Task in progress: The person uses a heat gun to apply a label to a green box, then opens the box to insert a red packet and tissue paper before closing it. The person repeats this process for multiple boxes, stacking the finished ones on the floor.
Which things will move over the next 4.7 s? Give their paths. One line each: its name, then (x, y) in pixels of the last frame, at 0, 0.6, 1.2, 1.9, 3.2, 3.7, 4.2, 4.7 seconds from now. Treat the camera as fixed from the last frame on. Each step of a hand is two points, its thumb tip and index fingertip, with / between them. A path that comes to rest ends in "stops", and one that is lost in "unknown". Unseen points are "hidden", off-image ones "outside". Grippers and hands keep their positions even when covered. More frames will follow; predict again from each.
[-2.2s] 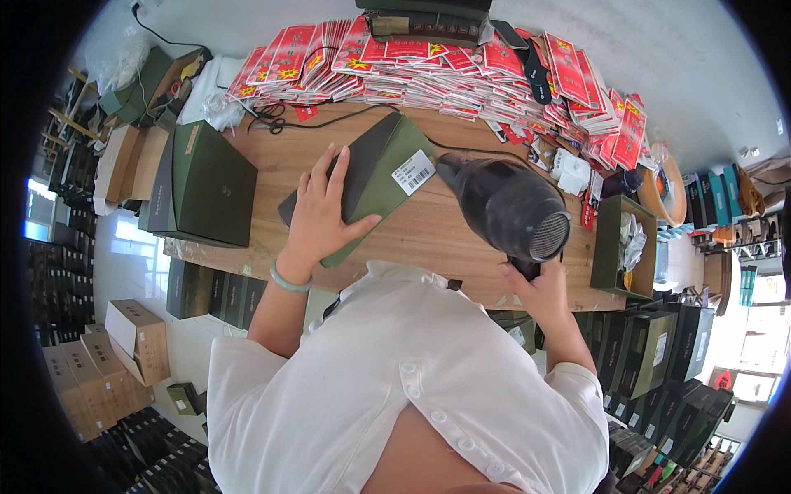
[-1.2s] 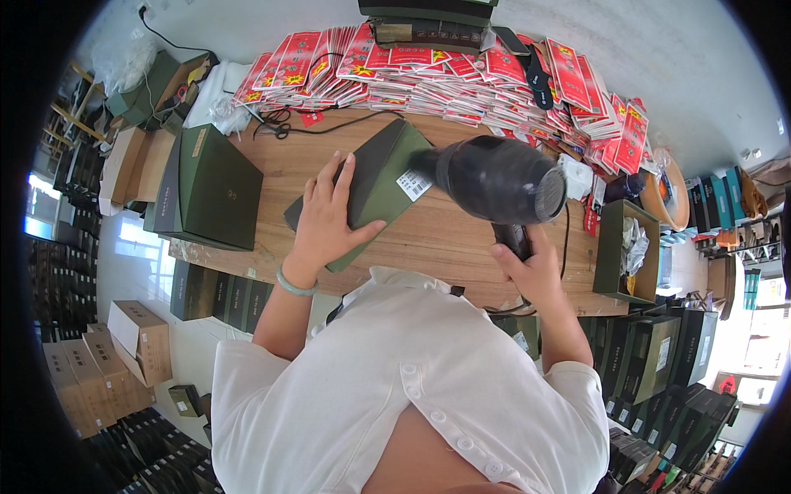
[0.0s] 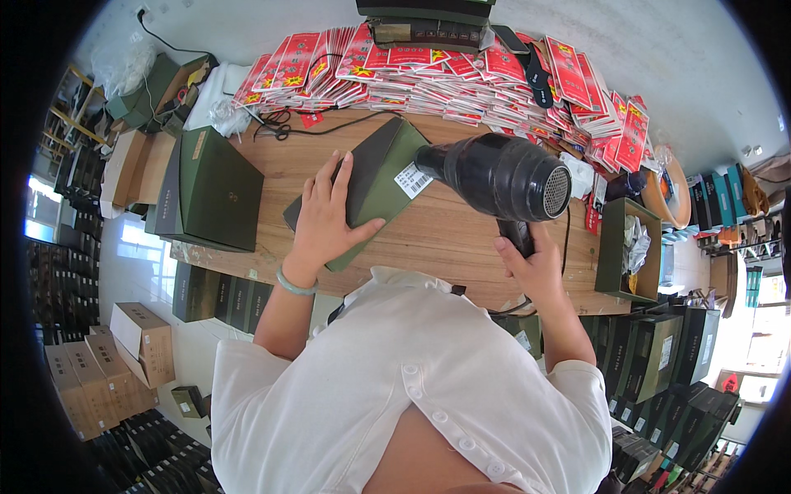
black hair dryer: (504, 178) (497, 172) (497, 190) (510, 208) (501, 173) (490, 180) (504, 189) (501, 166)
right hand: (496, 240)/(511, 207) (493, 243)/(506, 217) (491, 256)/(505, 228) (505, 269)/(515, 245) (495, 237)/(507, 213) (488, 250)/(500, 223) (498, 256)/(512, 226) (495, 234)/(511, 204)

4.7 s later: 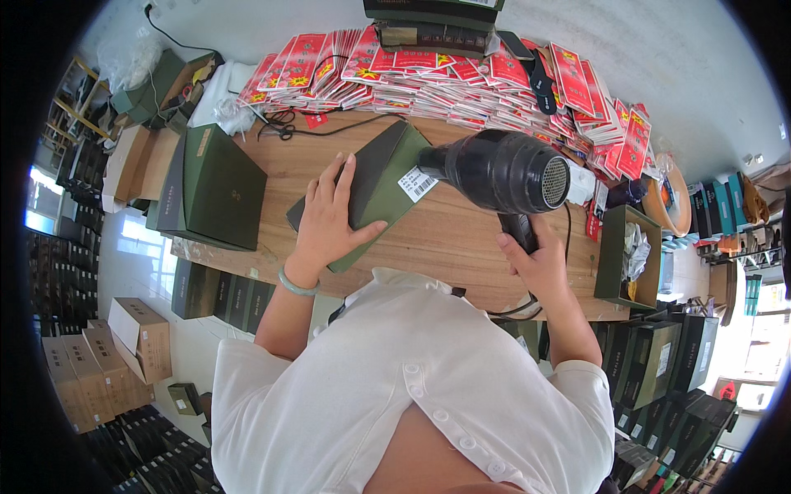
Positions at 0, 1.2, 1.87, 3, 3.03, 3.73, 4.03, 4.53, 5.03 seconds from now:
black hair dryer: (504, 172) (509, 192) (504, 186) (542, 194) (540, 198) (530, 207) stops
green and black shoebox with shipping sticker: (366, 193) (366, 194) (366, 192) (372, 191) (373, 191) (391, 226) stops
white barcode label: (418, 183) (418, 183) (418, 183) (418, 183) (418, 183) (418, 183) (440, 231) stops
left hand: (381, 226)/(350, 158) (383, 227)/(352, 159) (380, 226)/(348, 158) (382, 241)/(370, 159) (378, 243)/(371, 160) (377, 282)/(403, 217) (382, 277)/(408, 217) stops
right hand: (497, 238)/(513, 209) (504, 261)/(515, 234) (496, 251)/(510, 224) (538, 218)/(535, 223) (536, 220)/(532, 226) (484, 214)/(494, 198) (460, 214)/(462, 205) stops

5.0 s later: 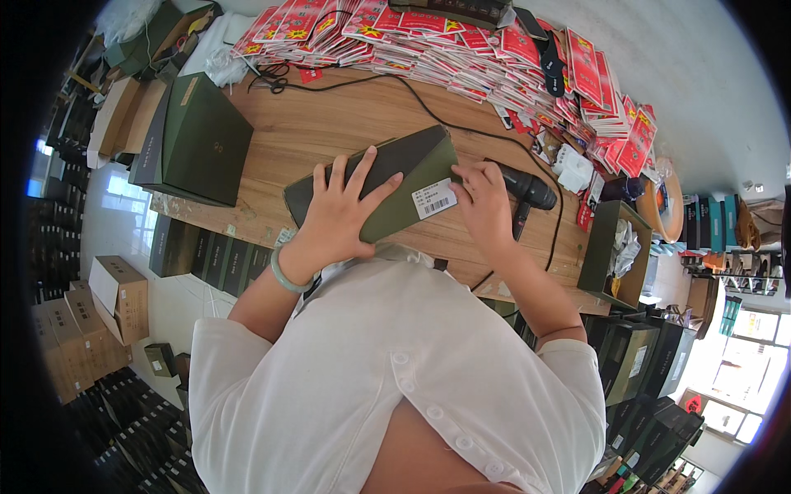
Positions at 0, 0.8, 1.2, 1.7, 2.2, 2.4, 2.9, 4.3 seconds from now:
green and black shoebox with shipping sticker: (376, 190) (376, 191) (376, 191) (374, 190) (369, 156) (387, 130) (377, 113) (377, 113)
white barcode label: (434, 199) (434, 204) (432, 203) (431, 204) (486, 175) (503, 165) (388, 159) (261, 173)
green and black shoebox: (196, 141) (196, 141) (196, 141) (196, 141) (196, 141) (196, 141) (196, 141) (220, 164)
right hand: (455, 186)/(457, 173) (460, 196)/(461, 191) (454, 199)/(453, 188) (458, 203)/(462, 199) (493, 169)/(495, 164) (490, 158)/(511, 151) (358, 162)/(380, 147) (245, 170)/(258, 150)

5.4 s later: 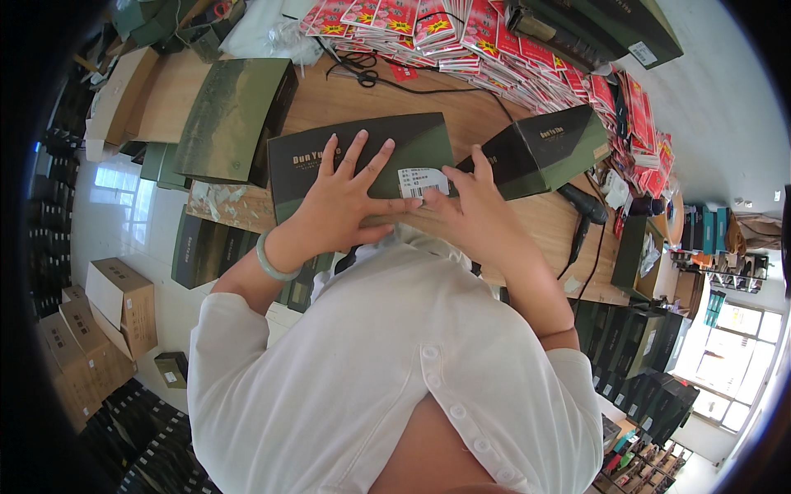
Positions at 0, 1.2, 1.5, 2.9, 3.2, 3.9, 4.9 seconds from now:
green and black shoebox with shipping sticker: (540, 154) (540, 154) (540, 154) (540, 154) (540, 154) (543, 165) (484, 279)
white barcode label: (423, 184) (258, 174) (223, 174) stops
green and black shoebox: (361, 169) (361, 169) (363, 176) (240, 120) (211, 107) stops
left hand: (386, 228)/(416, 201) (366, 194)/(365, 185) (255, 162)/(256, 142) (177, 184)/(193, 175) (156, 171)/(173, 160) (247, 198)/(266, 201) (373, 257)/(366, 260)
right hand: (424, 195)/(451, 166) (369, 150)/(410, 96) (483, 119)/(474, 108) (274, 152)/(296, 125) (229, 134)/(270, 113) (536, 140)/(571, 145) (494, 334)/(497, 331)

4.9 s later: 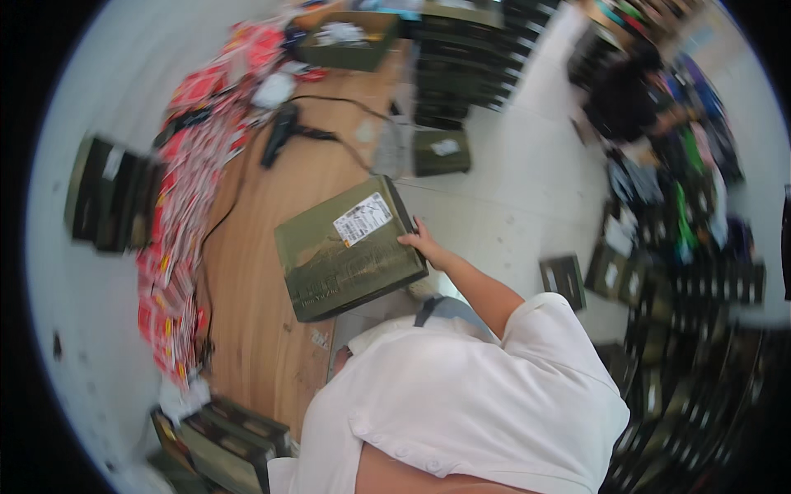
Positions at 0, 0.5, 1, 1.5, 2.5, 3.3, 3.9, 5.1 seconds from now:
green and black shoebox with shipping sticker: (350, 248) (517, 325) (611, 444) (619, 442) hidden hidden hidden hidden
green and black shoebox: (372, 471) (372, 471) (372, 471) (372, 471) (372, 471) (372, 471) (370, 470) (314, 390)
left hand: (347, 345)/(355, 346) (371, 299)/(369, 298) (416, 308)/(410, 308) (449, 314)/(443, 313) (445, 417)/(446, 415) (414, 459)/(412, 469) (389, 467)/(370, 481) (344, 426)/(344, 398)
right hand: (400, 239)/(414, 220) (533, 350)/(532, 367) (611, 455)/(579, 459) (569, 361)/(567, 374) (366, 247)/(362, 237) (324, 415)/(308, 398) (319, 410)/(308, 395) (352, 336)/(355, 329)

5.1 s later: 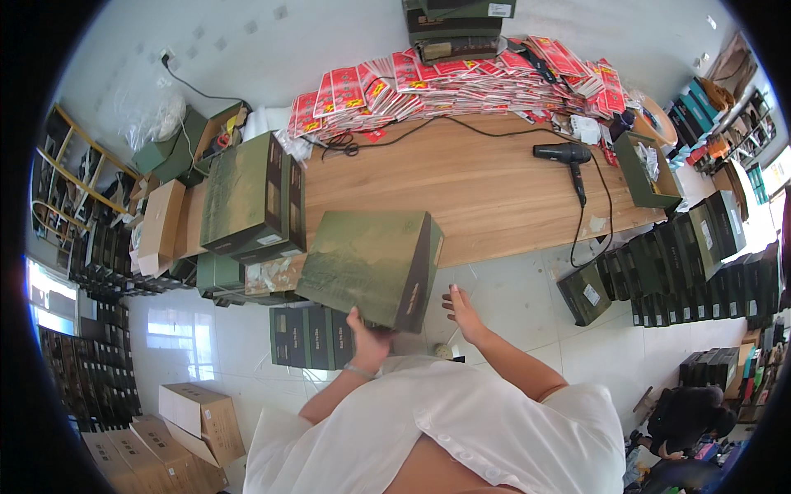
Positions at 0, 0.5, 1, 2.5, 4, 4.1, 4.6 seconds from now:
green and black shoebox: (371, 268) (419, 225) (410, 201) (365, 204) (491, 136) (491, 136) hidden
left hand: (353, 310)/(376, 300) (349, 242)/(347, 242) (345, 213)/(362, 223) (325, 250)/(316, 248) (585, 284)/(581, 280) (587, 282)/(581, 279) (572, 279)/(560, 274)
right hand: (451, 288)/(448, 288) (482, 244)/(471, 253) (477, 204)/(466, 218) (398, 180)/(411, 166) (553, 399)/(545, 406) (560, 394)/(550, 401) (597, 319)/(593, 332)

